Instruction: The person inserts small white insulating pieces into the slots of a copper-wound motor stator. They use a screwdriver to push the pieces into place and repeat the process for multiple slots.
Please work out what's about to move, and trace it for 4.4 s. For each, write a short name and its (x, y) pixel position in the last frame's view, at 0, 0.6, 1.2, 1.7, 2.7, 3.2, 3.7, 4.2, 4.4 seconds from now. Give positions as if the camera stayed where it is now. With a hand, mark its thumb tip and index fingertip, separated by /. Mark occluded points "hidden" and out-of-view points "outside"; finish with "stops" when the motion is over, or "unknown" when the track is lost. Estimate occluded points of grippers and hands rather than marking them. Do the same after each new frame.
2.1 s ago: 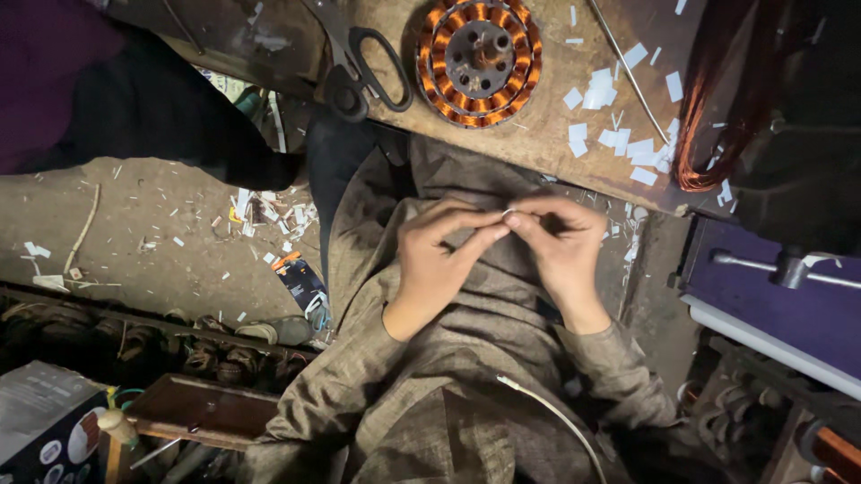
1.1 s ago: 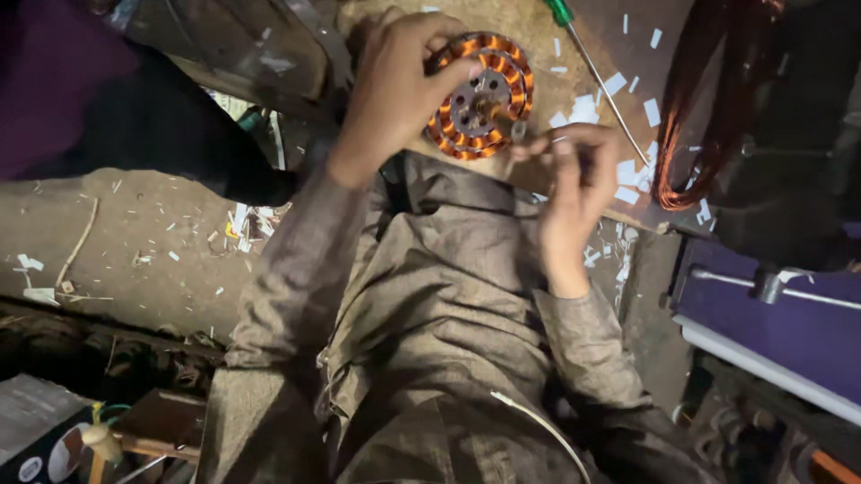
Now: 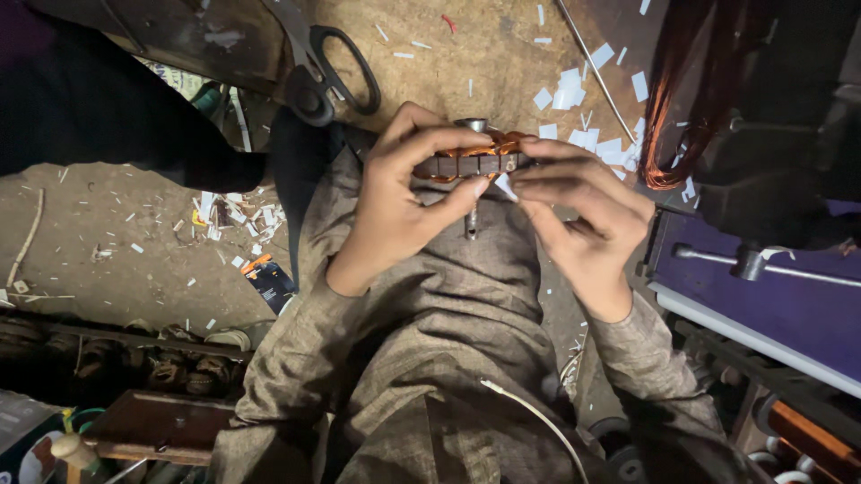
copper-wound motor stator: (471, 160) (474, 152) (483, 189) (474, 179) (476, 157) stops
green-handled screwdriver: (576, 32) (576, 32) (576, 32) (576, 32) (726, 203) (715, 207) (718, 210) (694, 260) (701, 209)
small white insulating piece: (506, 186) (504, 161) (512, 213) hidden hidden hidden hidden hidden hidden
left hand: (482, 182)/(481, 140) (493, 172)/(488, 122) (501, 240)/(493, 183) (480, 204)/(472, 156) (501, 176)/(489, 127) (500, 177)/(499, 126) (504, 178)/(504, 127) stops
right hand: (514, 190)/(520, 182) (515, 170)/(527, 163) (496, 228)/(517, 179) (611, 97)/(622, 64) (636, 172)/(633, 175) (626, 191)/(625, 179) (622, 197)/(621, 183) (599, 218)/(592, 192) (629, 190)/(622, 184)

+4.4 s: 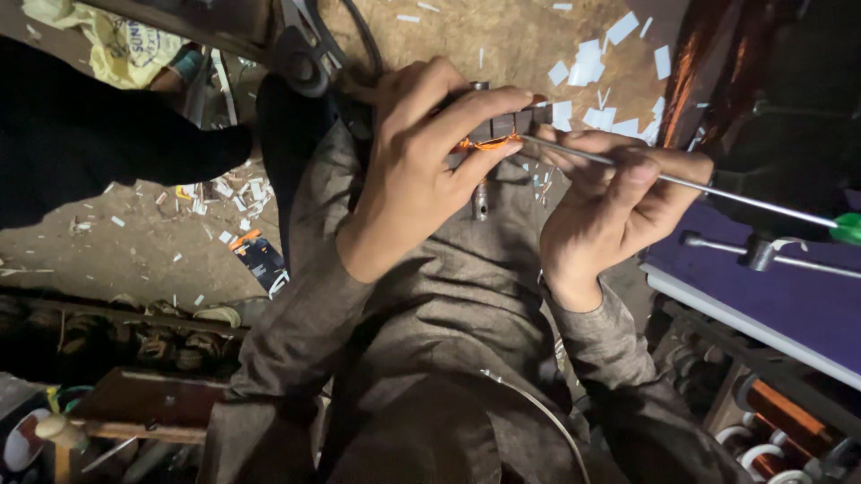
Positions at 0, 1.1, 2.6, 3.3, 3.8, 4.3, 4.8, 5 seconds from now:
copper-wound motor stator: (483, 129) (482, 142) (479, 134) (481, 122) (487, 129) (480, 123) (482, 122) (497, 103)
green-handled screwdriver: (727, 195) hidden (770, 169) (836, 220) (845, 220) (809, 251) (504, 197) (554, 158)
left hand: (511, 150)/(517, 94) (520, 160)/(517, 114) (523, 154)/(518, 105) (508, 146)/(507, 93) (509, 153)/(507, 104) (509, 141)/(507, 88) (517, 127)/(522, 73) (520, 124)/(525, 70)
right hand: (644, 172)/(635, 165) (584, 140)/(604, 127) (604, 149)/(605, 131) (658, 164)/(653, 164) (629, 147)/(627, 161) (597, 137)/(605, 141) (530, 150)/(549, 128) (541, 129)/(582, 119)

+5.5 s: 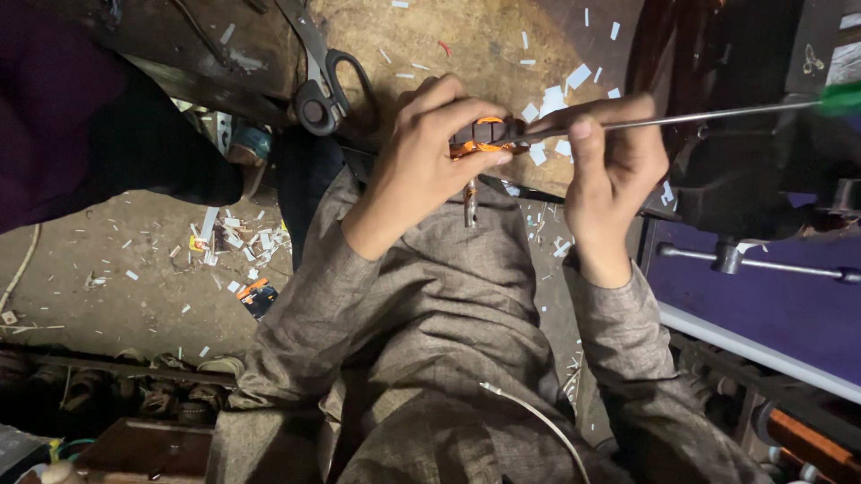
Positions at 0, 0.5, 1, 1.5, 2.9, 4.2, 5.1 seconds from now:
copper-wound motor stator: (472, 136) (473, 141) (475, 141) (477, 130) (468, 76) stops
green-handled screwdriver: (727, 113) (694, 143) (694, 129) (729, 142) (617, 55) stops
small white insulating piece: hidden hidden hidden hidden (545, 189) (480, 201) (488, 218)
left hand: (503, 156)/(498, 116) (507, 160)/(502, 118) (506, 160)/(504, 118) (507, 153)/(500, 109) (497, 48)/outside (472, 202)/(472, 193) (488, 226)/(479, 212)
right hand: (583, 116)/(582, 132) (581, 134)/(573, 142) (567, 125)/(566, 140) (623, 126)/(609, 137) (549, 194)/(559, 181) (485, 212)/(485, 203) (489, 226)/(491, 211)

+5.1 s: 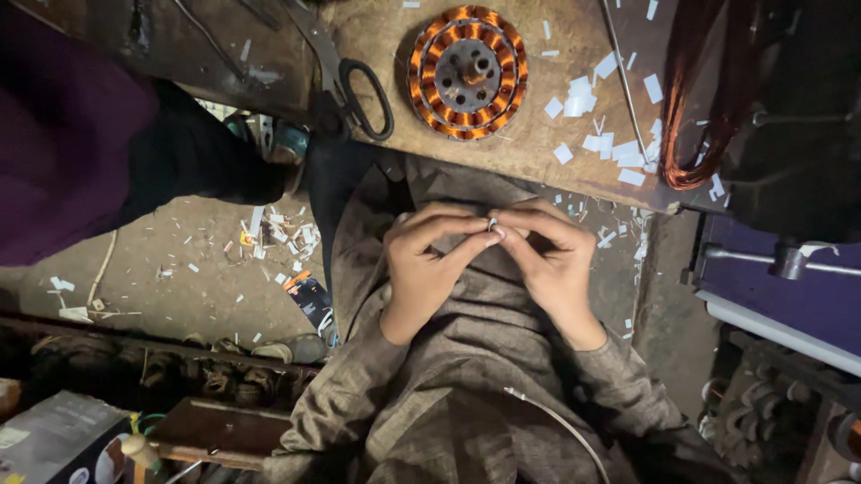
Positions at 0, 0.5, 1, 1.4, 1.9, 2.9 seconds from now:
copper-wound motor stator: (467, 73) (467, 73) (485, 112) (481, 153) (480, 160) (485, 153)
small white insulating piece: (492, 225) (504, 143) (570, 133) (523, 171) (512, 179) (520, 159)
left hand: (491, 235)/(480, 221) (461, 123)/(446, 107) (492, 119)/(479, 52) (488, 170)/(479, 116) (488, 181)/(488, 133) (506, 170)/(503, 126)
right hand: (497, 231)/(498, 216) (511, 151)/(514, 147) (583, 135)/(586, 133) (527, 182)/(537, 177) (523, 191)/(529, 185) (527, 178)/(534, 170)

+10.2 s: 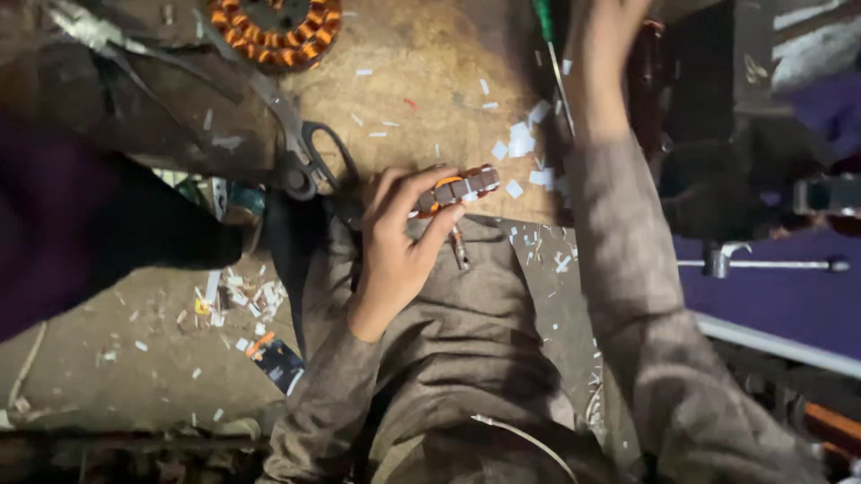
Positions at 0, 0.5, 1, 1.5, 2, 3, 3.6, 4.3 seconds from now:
copper-wound motor stator: (447, 191) (447, 192) (448, 201) (449, 204) (442, 214) (445, 216) (445, 209) (439, 185)
small white insulating piece: (470, 192) (468, 190) (470, 201) (472, 204) (464, 217) (466, 217) (469, 204) (470, 180)
left hand: (458, 201)/(447, 167) (463, 208)/(451, 165) (472, 223)/(455, 173) (462, 218)/(452, 178) (473, 258)/(449, 191) (475, 239)/(446, 193) (476, 227)/(449, 183) (461, 198)/(442, 164)

